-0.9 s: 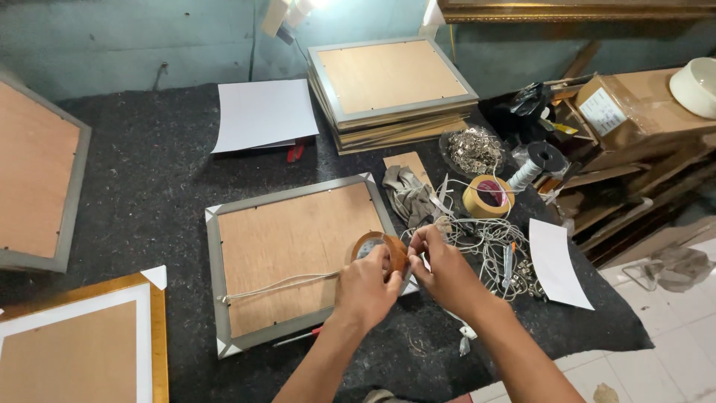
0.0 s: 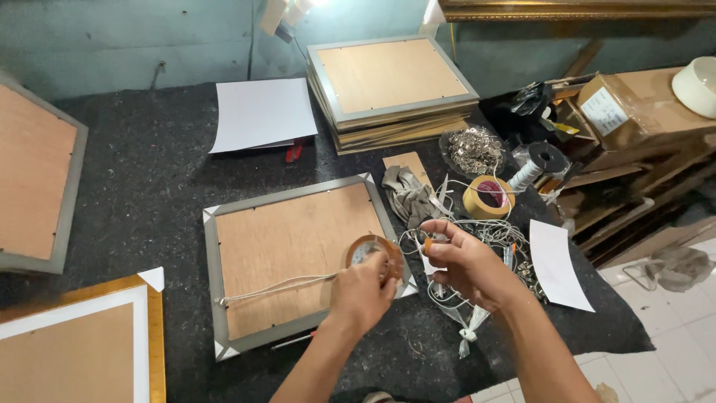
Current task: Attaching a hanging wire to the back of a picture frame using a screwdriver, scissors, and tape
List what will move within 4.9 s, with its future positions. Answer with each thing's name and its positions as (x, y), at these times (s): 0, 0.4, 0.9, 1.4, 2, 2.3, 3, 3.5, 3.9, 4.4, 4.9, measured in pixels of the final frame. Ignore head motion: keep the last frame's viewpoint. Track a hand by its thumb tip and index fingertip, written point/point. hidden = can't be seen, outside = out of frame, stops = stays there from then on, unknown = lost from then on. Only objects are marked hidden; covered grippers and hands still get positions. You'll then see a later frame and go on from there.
brown tape roll: (374, 257) (427, 282) (418, 290) (412, 263) stops
small piece of brown tape: (427, 244) (433, 243) (422, 258) (390, 262) (399, 262) (408, 265) (378, 263) (361, 256) (362, 252) (354, 251) (357, 255)
white hanging cord: (302, 279) (302, 279) (302, 279) (302, 279) (302, 279) (302, 279) (284, 285) stops
left hand: (394, 284)/(387, 269) (425, 264)/(426, 257) (417, 261)/(414, 261) (383, 246)/(388, 248) (390, 251)/(398, 250) (374, 241)/(377, 218) (352, 256)/(352, 255) stops
right hand: (426, 249)/(421, 228) (432, 250)/(430, 222) (405, 268)/(407, 239) (383, 276)/(383, 274) (407, 258)/(409, 260) (418, 257)/(414, 259) (382, 267)/(382, 264) (365, 258)/(367, 253) (364, 260)/(366, 248) (359, 260)/(355, 241) (366, 260)/(360, 240)

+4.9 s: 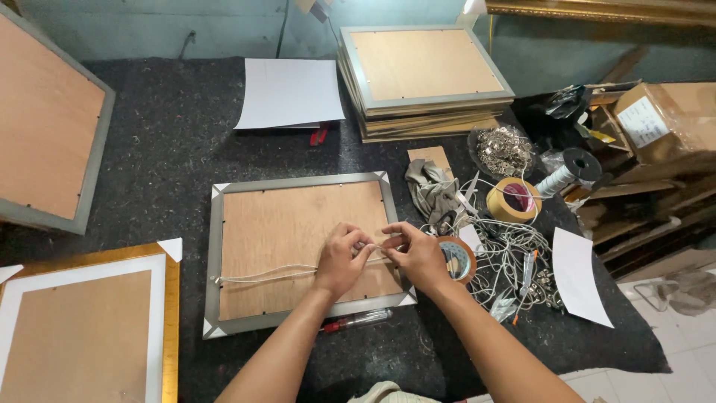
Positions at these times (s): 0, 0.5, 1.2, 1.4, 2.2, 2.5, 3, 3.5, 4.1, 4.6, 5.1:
left hand: (373, 247)/(370, 245) (375, 256)/(373, 255) (384, 262)/(375, 254) (376, 260)/(374, 253) (374, 253)/(375, 251) (372, 252)/(370, 253) (370, 250)/(367, 255) stops
right hand: (386, 253)/(381, 233) (389, 253)/(380, 233) (387, 252)/(380, 230) (387, 252)/(378, 230) (385, 249)/(384, 227) (389, 254)/(385, 248) (377, 269)/(385, 263) (383, 260)/(383, 246) (381, 257)/(380, 254) (379, 241)/(379, 244) (386, 252)/(384, 247)

